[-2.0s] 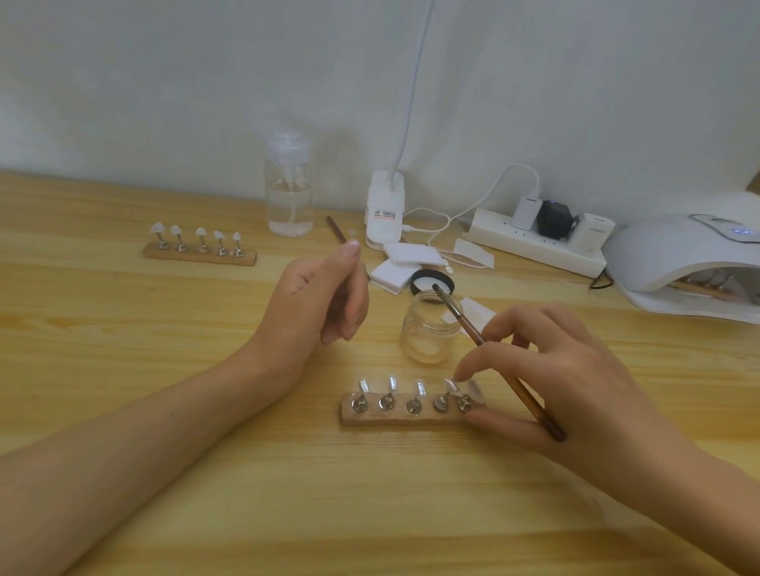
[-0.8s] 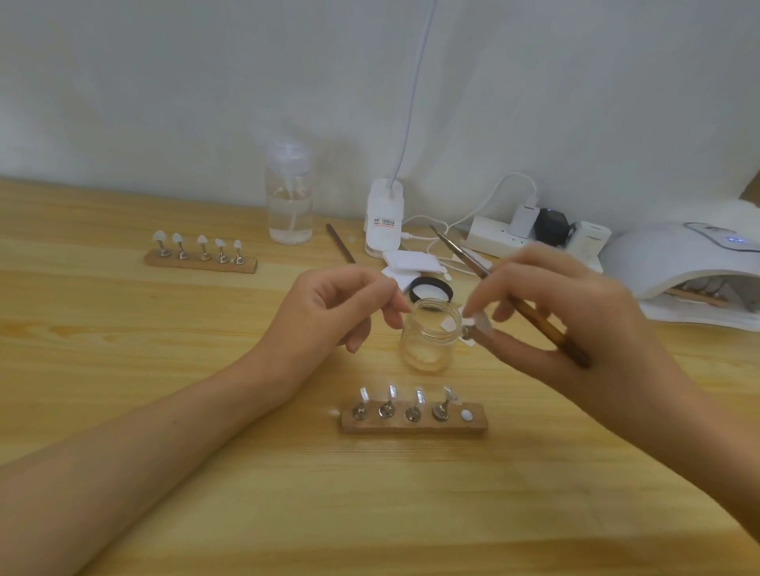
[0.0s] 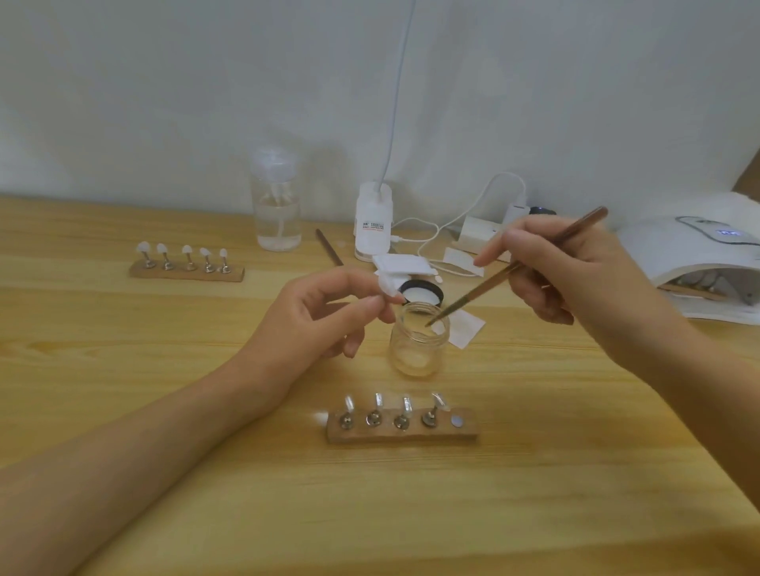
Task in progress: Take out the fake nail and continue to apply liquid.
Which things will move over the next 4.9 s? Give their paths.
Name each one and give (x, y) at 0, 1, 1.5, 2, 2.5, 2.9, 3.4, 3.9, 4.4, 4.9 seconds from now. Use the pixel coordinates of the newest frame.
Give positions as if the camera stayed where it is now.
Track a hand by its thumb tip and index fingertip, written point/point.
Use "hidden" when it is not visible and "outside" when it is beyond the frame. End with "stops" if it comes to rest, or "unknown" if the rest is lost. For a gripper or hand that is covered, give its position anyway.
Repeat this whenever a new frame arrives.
brown-handled nail brush: (518, 266) (513, 265) (486, 292) (486, 295) (483, 298) (488, 296) (485, 297) (483, 297) (494, 291) (492, 296)
fake nail on metal peg: (387, 290) (383, 293) (396, 313) (398, 319) stops
left hand: (383, 300)/(397, 301) (387, 305)/(382, 303) (390, 323)/(388, 320) (392, 330)/(385, 326) (396, 331)/(386, 327) (396, 331)/(386, 325) (396, 332)/(386, 328) (401, 333)/(387, 329) (400, 336)/(387, 333) (407, 340)/(386, 335)
right hand: (501, 230)/(482, 264) (516, 235)/(527, 261) (506, 270)/(496, 283) (500, 273)/(515, 295) (494, 276)/(511, 296) (496, 273)/(515, 295) (497, 275)/(511, 296) (499, 274)/(512, 295) (506, 269)/(520, 291) (500, 270)/(518, 292)

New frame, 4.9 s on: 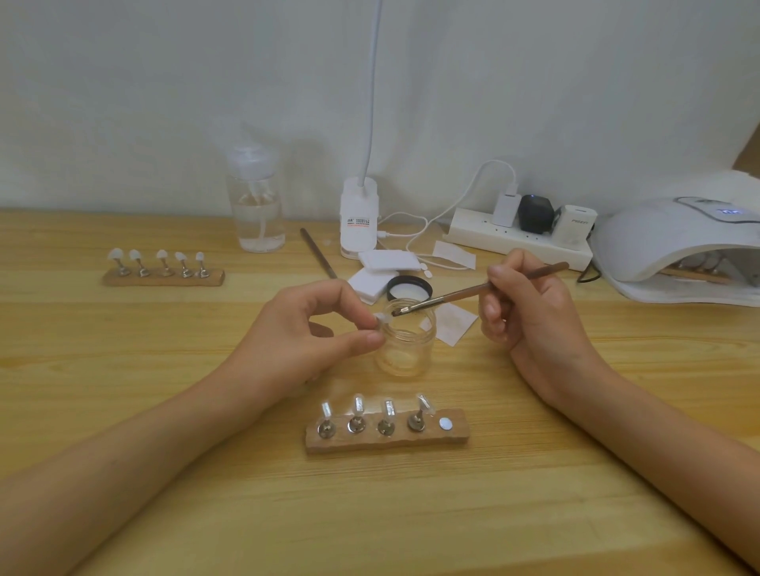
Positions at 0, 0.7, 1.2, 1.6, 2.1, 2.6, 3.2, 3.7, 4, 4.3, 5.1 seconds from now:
fake nail on metal peg: (381, 321) (381, 322) (382, 322) (365, 294) (363, 296) (376, 315) (381, 316) stops
left hand: (388, 340)/(368, 335) (397, 337)/(370, 332) (389, 339)/(368, 334) (365, 305)/(365, 303) (368, 300)/(367, 304) (377, 319)/(373, 319) (380, 319)/(378, 319) (380, 318)/(381, 320) (378, 318)/(379, 321) (377, 318)/(379, 323) (378, 323)/(374, 324)
right hand: (487, 261)/(507, 284) (490, 262)/(504, 283) (485, 266)/(497, 283) (499, 257)/(517, 282) (503, 252)/(509, 274) (486, 265)/(497, 283) stops

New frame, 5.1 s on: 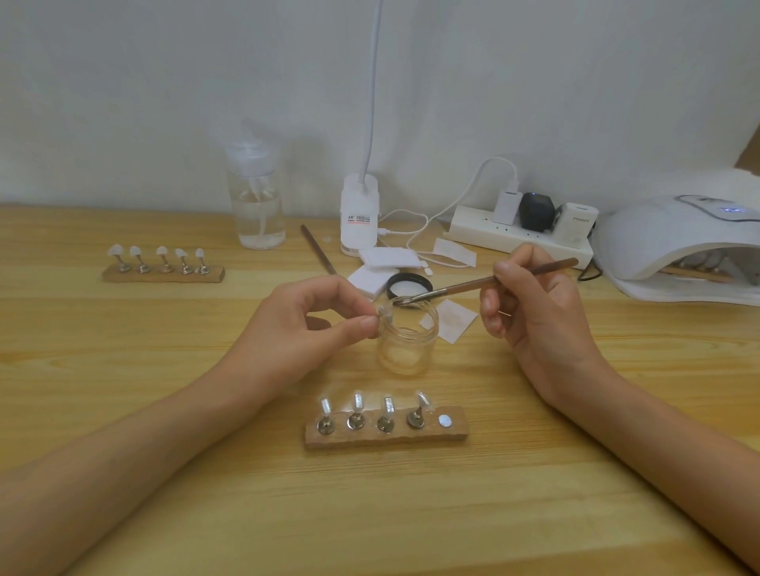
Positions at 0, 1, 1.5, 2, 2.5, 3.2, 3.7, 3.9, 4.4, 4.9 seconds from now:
brown-handled nail brush: (484, 283) (482, 289) (485, 287) (485, 283) (467, 285) (470, 281) (468, 283) (479, 281) stops
right hand: (488, 258)/(509, 280) (486, 263)/(503, 281) (486, 261)/(507, 280) (488, 260)/(507, 279) (481, 260)/(494, 283) (486, 262)/(497, 281) (481, 260)/(493, 282) (489, 259)/(501, 279) (488, 258)/(497, 280) (490, 265)/(496, 284)

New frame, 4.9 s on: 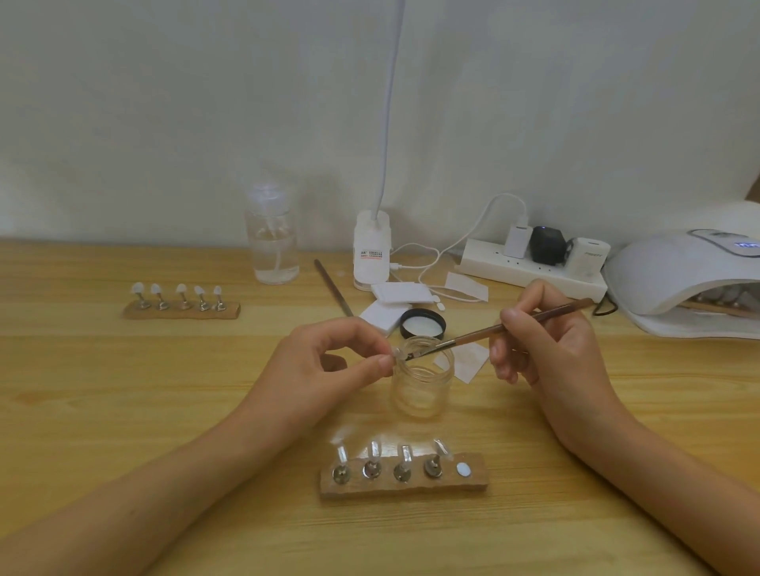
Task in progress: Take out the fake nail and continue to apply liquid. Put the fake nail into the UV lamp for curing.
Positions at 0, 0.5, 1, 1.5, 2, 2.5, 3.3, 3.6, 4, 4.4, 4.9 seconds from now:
brown-handled nail brush: (499, 329) (503, 325) (500, 329) (553, 315) (568, 318) (548, 422) (531, 428) stops
fake nail on metal peg: (398, 356) (398, 356) (398, 355) (397, 356) (397, 355) (397, 357) (382, 352) (383, 356) (484, 452) (468, 458) (693, 431)
wooden holder with glossy nail tips: (404, 476) (404, 476) (404, 476) (404, 476) (404, 476) (404, 476) (404, 476) (404, 476) (404, 476) (404, 476) (616, 428)
left hand: (392, 360)/(394, 364) (393, 358)/(395, 362) (393, 358)/(394, 362) (395, 359)/(394, 361) (394, 358)/(392, 362) (393, 357)/(390, 359) (382, 355)/(368, 341) (379, 363)/(373, 351) (330, 283)/(349, 330) (331, 290)/(356, 334) (444, 383)/(435, 440)
right hand: (505, 306)/(512, 325) (504, 298)/(521, 324) (499, 306)/(512, 327) (550, 287)/(570, 310) (565, 298)/(579, 302) (556, 450)/(515, 429) (377, 359)/(376, 340) (373, 367)/(381, 359) (475, 465)/(477, 453) (464, 500)/(446, 443) (665, 456)/(663, 422)

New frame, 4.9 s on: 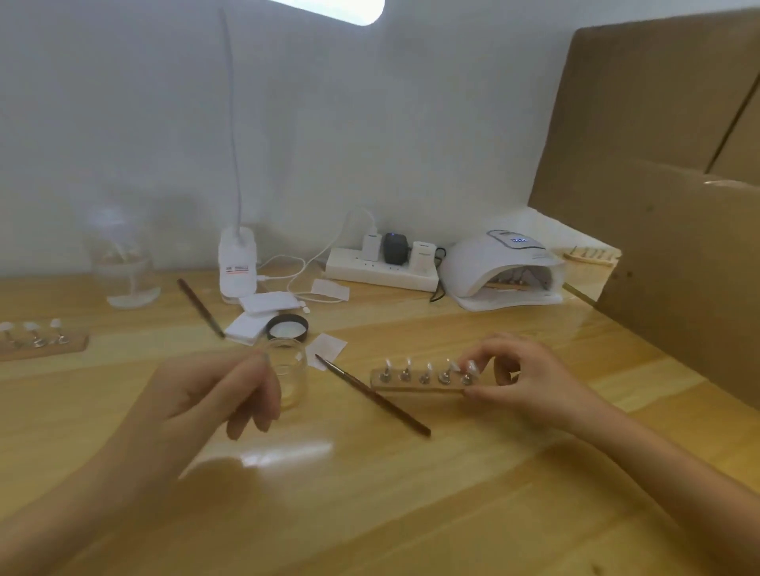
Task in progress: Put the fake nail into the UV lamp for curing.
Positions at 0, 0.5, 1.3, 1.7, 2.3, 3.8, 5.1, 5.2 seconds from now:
fake nail on metal peg: (470, 373) (517, 317) (513, 314) (513, 314) (513, 314) hidden hidden hidden
wooden holder with glossy nail tips: (425, 381) (488, 317) (485, 315) (485, 315) (485, 315) (522, 293) (517, 285) (517, 285)
wooden holder with nail tips: (506, 286) (506, 286) (524, 299) (590, 312) (587, 295) hidden hidden hidden
left hand: (268, 367)/(274, 414) (460, 342)/(451, 325) (463, 339)/(448, 319) (464, 337)/(450, 316) (464, 338)/(451, 316) (462, 340)/(448, 320) (458, 342)/(448, 317) (464, 344)/(457, 317)
right hand: (461, 394)/(457, 371) (513, 333)/(513, 317) (551, 318)/(557, 316) (600, 333)/(623, 331) (569, 305)/(574, 309) (536, 304)/(538, 298) (470, 306)/(456, 274) (469, 322)/(446, 298)

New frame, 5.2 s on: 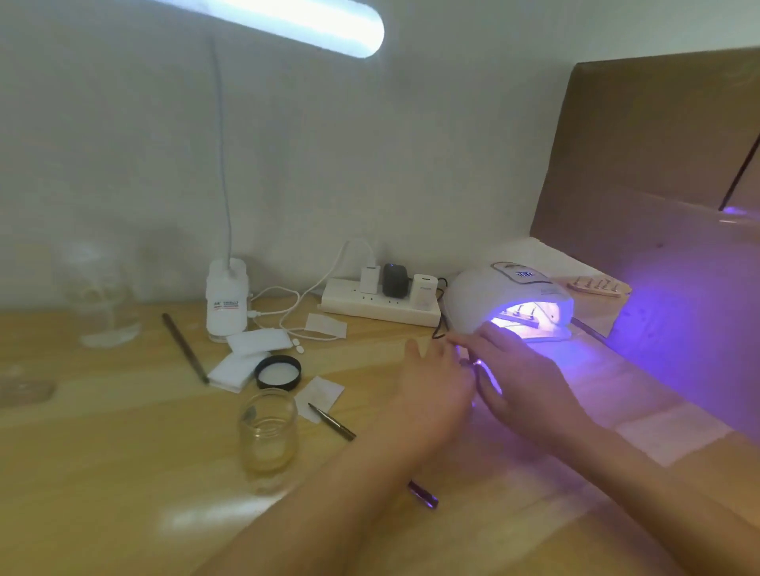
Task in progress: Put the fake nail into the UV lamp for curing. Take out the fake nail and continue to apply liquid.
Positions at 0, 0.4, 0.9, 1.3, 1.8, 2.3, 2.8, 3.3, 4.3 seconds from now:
brown-handled nail brush: (373, 455) (373, 455) (373, 455) (373, 455) (371, 455) (401, 370) (336, 329) (312, 365) (346, 359)
wooden holder with white nail tips: (18, 392) (18, 392) (1, 394) outside (263, 509) (258, 513) stops
white fake nail on metal peg: hidden outside outside outside (142, 560) (147, 554) (147, 418) (170, 411) (194, 440)
left hand: (466, 390)/(458, 357) (285, 361)/(292, 369) outside outside (190, 556)/(176, 522) (200, 531)/(189, 523) (211, 393)/(194, 387) (213, 388)/(208, 386) (230, 415)/(220, 414)
right hand: (472, 366)/(446, 339) (267, 321)/(220, 313) (38, 391)/(49, 375) outside/(82, 558) (350, 477)/(343, 449) (398, 384)/(372, 383) (333, 314)/(331, 326) (299, 361)/(298, 368) (341, 347)/(351, 356)

